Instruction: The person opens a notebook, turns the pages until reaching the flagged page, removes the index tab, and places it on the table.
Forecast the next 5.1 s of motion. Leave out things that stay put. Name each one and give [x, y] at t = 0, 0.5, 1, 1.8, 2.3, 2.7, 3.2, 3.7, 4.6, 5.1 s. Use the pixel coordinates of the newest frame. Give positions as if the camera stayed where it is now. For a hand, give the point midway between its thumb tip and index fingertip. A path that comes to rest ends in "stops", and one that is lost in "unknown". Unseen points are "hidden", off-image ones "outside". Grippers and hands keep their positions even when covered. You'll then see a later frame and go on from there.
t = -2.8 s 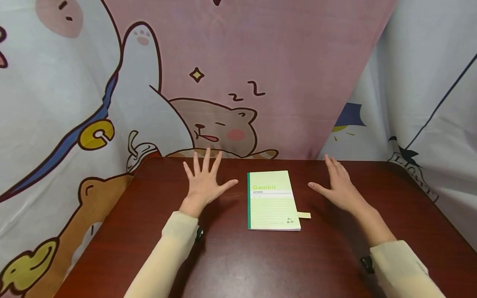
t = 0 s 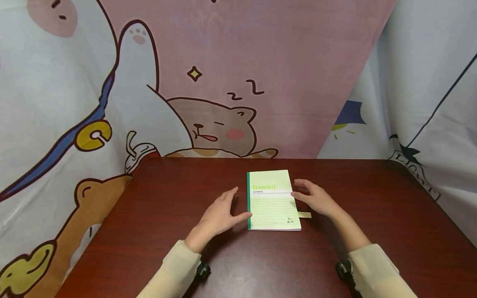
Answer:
left hand: [249, 200] [253, 204] [257, 207] unknown
right hand: [299, 187] [297, 188] [297, 187] [297, 186] [298, 184] [299, 181] [298, 176] [296, 173] [284, 176] [275, 181]

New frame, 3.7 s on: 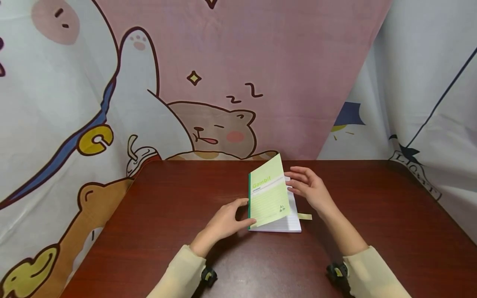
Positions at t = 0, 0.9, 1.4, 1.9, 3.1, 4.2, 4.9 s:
light green notebook: [271, 197] [269, 197] [268, 198] [267, 201] [264, 201] [257, 199] [253, 199]
left hand: [258, 210] [256, 210] [255, 203] [261, 206] [254, 205] [228, 195] [216, 197]
right hand: [295, 175] [284, 178] [274, 183] [268, 186] [275, 186] [285, 186] [295, 184]

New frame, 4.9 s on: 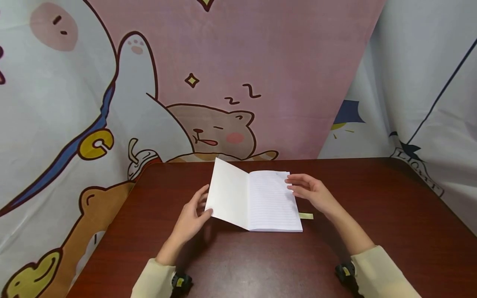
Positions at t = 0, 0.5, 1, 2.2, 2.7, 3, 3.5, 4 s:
left hand: [216, 198] [212, 201] [211, 204] [209, 210] stops

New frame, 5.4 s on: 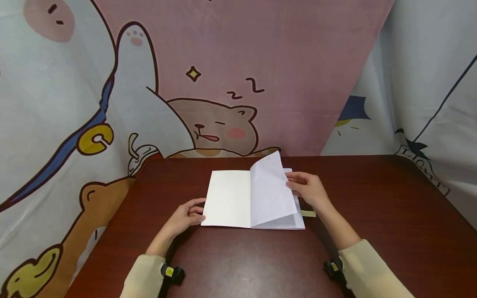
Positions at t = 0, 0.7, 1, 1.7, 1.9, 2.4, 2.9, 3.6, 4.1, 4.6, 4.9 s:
right hand: [291, 179] [284, 176] [279, 177] [270, 183] [268, 183] [261, 180] [257, 177] [261, 175] [274, 171] [285, 169] [292, 168]

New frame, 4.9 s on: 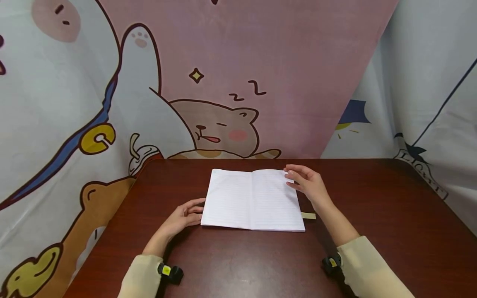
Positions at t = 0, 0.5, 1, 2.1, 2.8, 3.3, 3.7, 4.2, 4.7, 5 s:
right hand: [292, 170] [299, 171] [302, 172] [301, 182] [301, 183] [303, 180] [303, 180] [301, 181] stops

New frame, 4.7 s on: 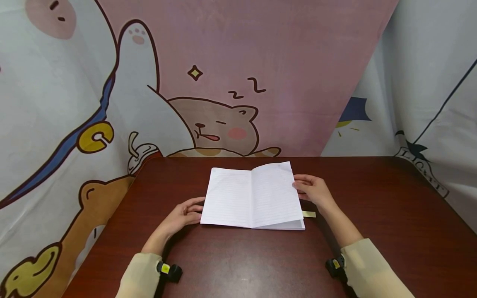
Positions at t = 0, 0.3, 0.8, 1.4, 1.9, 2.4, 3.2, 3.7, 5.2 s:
right hand: [299, 180] [298, 179] [295, 175] [289, 173] [284, 171] [278, 171] [265, 175] [258, 182] [254, 191]

